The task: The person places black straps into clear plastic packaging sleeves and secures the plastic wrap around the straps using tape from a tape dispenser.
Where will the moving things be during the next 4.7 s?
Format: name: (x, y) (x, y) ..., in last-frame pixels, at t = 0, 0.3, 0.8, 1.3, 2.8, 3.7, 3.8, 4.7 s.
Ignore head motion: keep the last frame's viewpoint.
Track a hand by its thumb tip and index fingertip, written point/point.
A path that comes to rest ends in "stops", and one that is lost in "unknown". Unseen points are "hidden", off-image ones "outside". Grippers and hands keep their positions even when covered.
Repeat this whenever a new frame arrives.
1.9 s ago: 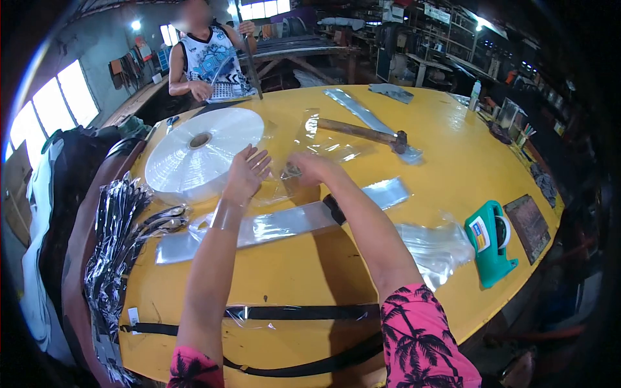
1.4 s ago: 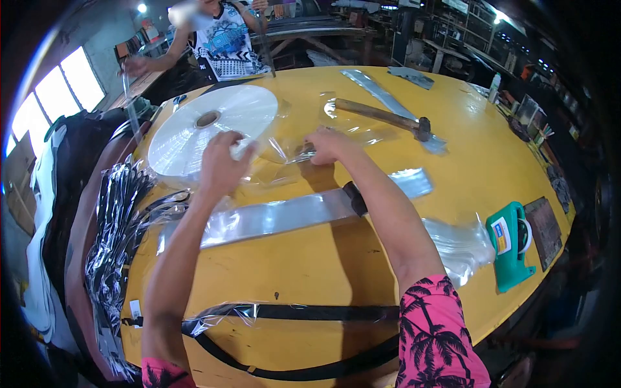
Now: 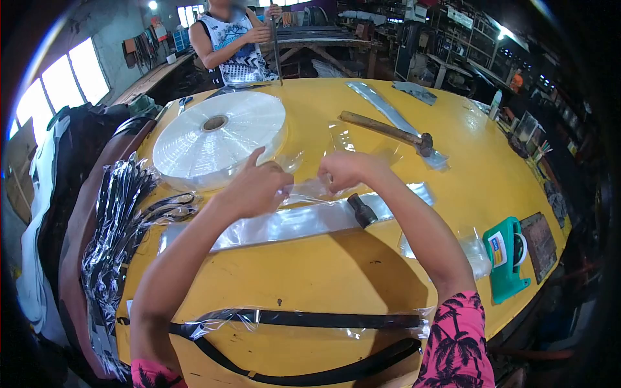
long clear plastic sleeve: (305, 189) (294, 160) (260, 54) (156, 382) (129, 387) (78, 359) (88, 332) (275, 175)
left hand: (280, 195)/(280, 193) (258, 165)/(258, 164) (187, 116)/(194, 36) outside/(348, 374) unknown
right hand: (335, 197)/(327, 186) (329, 156)/(329, 154) (300, 64)/(311, 59) unknown

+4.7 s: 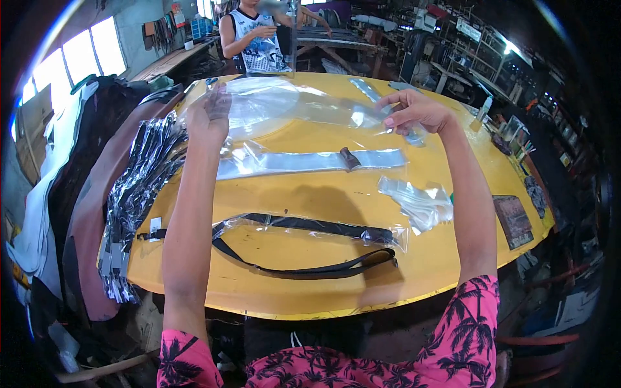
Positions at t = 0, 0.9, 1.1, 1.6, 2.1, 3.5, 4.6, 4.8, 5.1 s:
long clear plastic sleeve: (301, 105) (285, 167) (290, 172) (297, 174) (293, 173) (303, 170) (287, 178) stops
small dark metal weight: (349, 159) (349, 159) (349, 159) (349, 159) (350, 151) (324, 158) stops
left hand: (206, 93)/(214, 85) (163, 151)/(158, 159) (187, 123)/(165, 117) (319, 181)/(316, 165) (318, 176)/(316, 161) (316, 175)/(310, 159) (204, 245)/(200, 229) (203, 245)/(197, 230) (207, 235)/(205, 222)
right hand: (388, 123)/(377, 112) (371, 157)/(364, 152) (373, 157)/(366, 152) (358, 151)/(362, 144) (342, 140)/(348, 136) (325, 168)/(331, 159) (404, 231)/(407, 222) (404, 231)/(416, 217) (396, 238)/(399, 228)

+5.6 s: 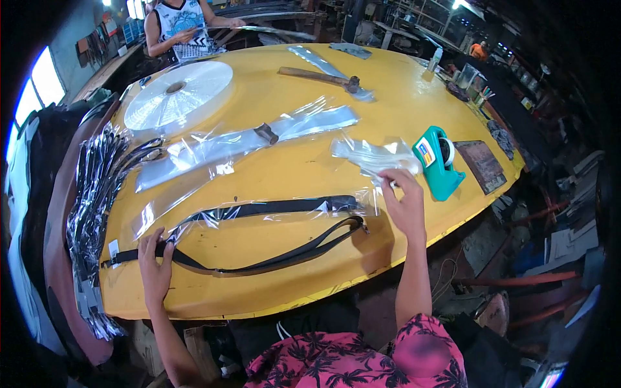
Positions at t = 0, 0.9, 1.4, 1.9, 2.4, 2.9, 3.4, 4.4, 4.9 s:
long clear plastic sleeve: hidden hidden hidden hidden (215, 146) (213, 150) (166, 147) (351, 306) (332, 330)
left hand: (170, 246)/(163, 231) (168, 246)/(164, 237) (167, 248)/(163, 238) (159, 244)/(151, 233) (221, 159)/(199, 144) (200, 170)/(198, 157) (91, 189)/(95, 155) (259, 324)/(272, 313) (308, 322)/(316, 303)
right hand: (387, 184)/(383, 175) (416, 170)/(411, 172) (352, 134)/(356, 129) (277, 136)/(276, 115) (268, 135)/(271, 124) (275, 127)/(278, 111) (267, 128)/(271, 113) (418, 307)/(416, 285) (334, 321)/(327, 302)

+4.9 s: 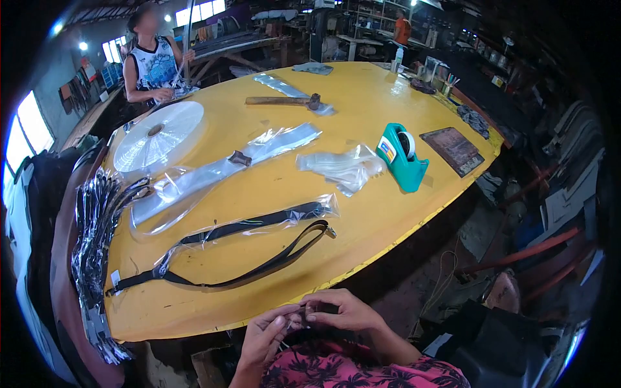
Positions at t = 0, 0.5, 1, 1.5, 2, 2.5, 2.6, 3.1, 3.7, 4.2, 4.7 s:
long clear plastic sleeve: (306, 325) (301, 331) (328, 313) (240, 277) (234, 268) (270, 286) (270, 288) (289, 267) (307, 253) stops
bundle of short clear plastic sleeves: (342, 168) (342, 168) (342, 168) (342, 168) (342, 168) (342, 168) (342, 168) (342, 168) (342, 168) (348, 168) (355, 172)
black Y-shaped strap: (228, 284) (228, 284) (228, 284) (228, 284) (228, 284) (228, 284) (247, 283) (253, 273) (260, 275) (248, 287) (248, 287)
left hand: (282, 319)/(293, 303) (283, 324)/(282, 317) (294, 305)/(296, 301) (128, 256)/(134, 259) (122, 279)/(117, 277) (295, 255)/(283, 231) (305, 242)/(291, 222) (303, 235)/(303, 226) (319, 256)/(312, 230) (333, 177)/(332, 157) (350, 172)/(360, 145)
right hand: (310, 318)/(302, 301) (303, 322)/(294, 318) (348, 252)/(347, 234) (327, 275)/(312, 249) (305, 237)/(303, 221) (331, 254)/(330, 245) (335, 250)/(336, 242) (327, 230)/(333, 222) (343, 223)/(352, 208) (372, 172)/(378, 161) (385, 169)/(383, 151)

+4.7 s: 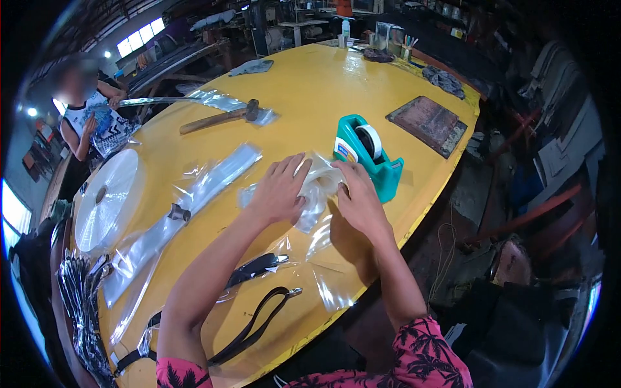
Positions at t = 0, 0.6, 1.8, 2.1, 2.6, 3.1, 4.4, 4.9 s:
bundle of short clear plastic sleeves: (312, 189) (309, 187) (317, 176) (318, 173) (297, 160) (255, 124) (299, 177) (283, 179)
left hand: (303, 199)/(307, 162) (310, 171)/(317, 149) (308, 163)/(309, 162) (310, 158)/(312, 157) (293, 143)/(297, 141) (232, 114)/(253, 94) (288, 187)/(286, 174) (255, 189)/(253, 176)
right hand: (344, 189)/(337, 164) (354, 189)/(352, 172) (367, 135)/(392, 103) (345, 149)/(360, 111) (359, 134)/(375, 115) (357, 142)/(368, 122) (311, 179)/(306, 168) (319, 178)/(312, 167)

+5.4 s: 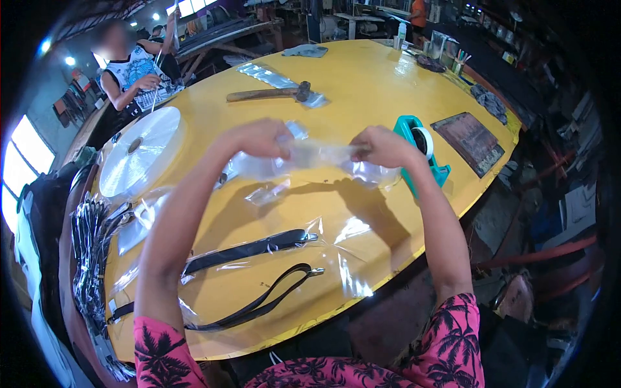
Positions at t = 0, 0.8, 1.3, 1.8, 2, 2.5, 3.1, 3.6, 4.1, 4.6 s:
bundle of short clear plastic sleeves: (315, 156) (317, 172) (319, 172) (329, 176) (327, 176) (320, 177) (324, 178) (337, 169) (338, 173) (331, 171)
left hand: (289, 158)/(285, 148) (225, 189)/(226, 187) (280, 205)/(284, 198) (327, 181)/(332, 167) (327, 182)/(333, 154) (307, 184)/(303, 161) (316, 188)/(314, 169) (311, 176)/(310, 167) (307, 178)/(310, 164) (303, 181)/(307, 162)
right hand: (356, 159)/(352, 148) (353, 173)/(346, 163) (349, 171)/(337, 155) (350, 176)/(334, 165) (348, 177)/(340, 170) (347, 180)/(347, 176) (339, 178)/(334, 171) (366, 172)/(369, 159) (371, 180)/(367, 167) (369, 174)/(369, 172)

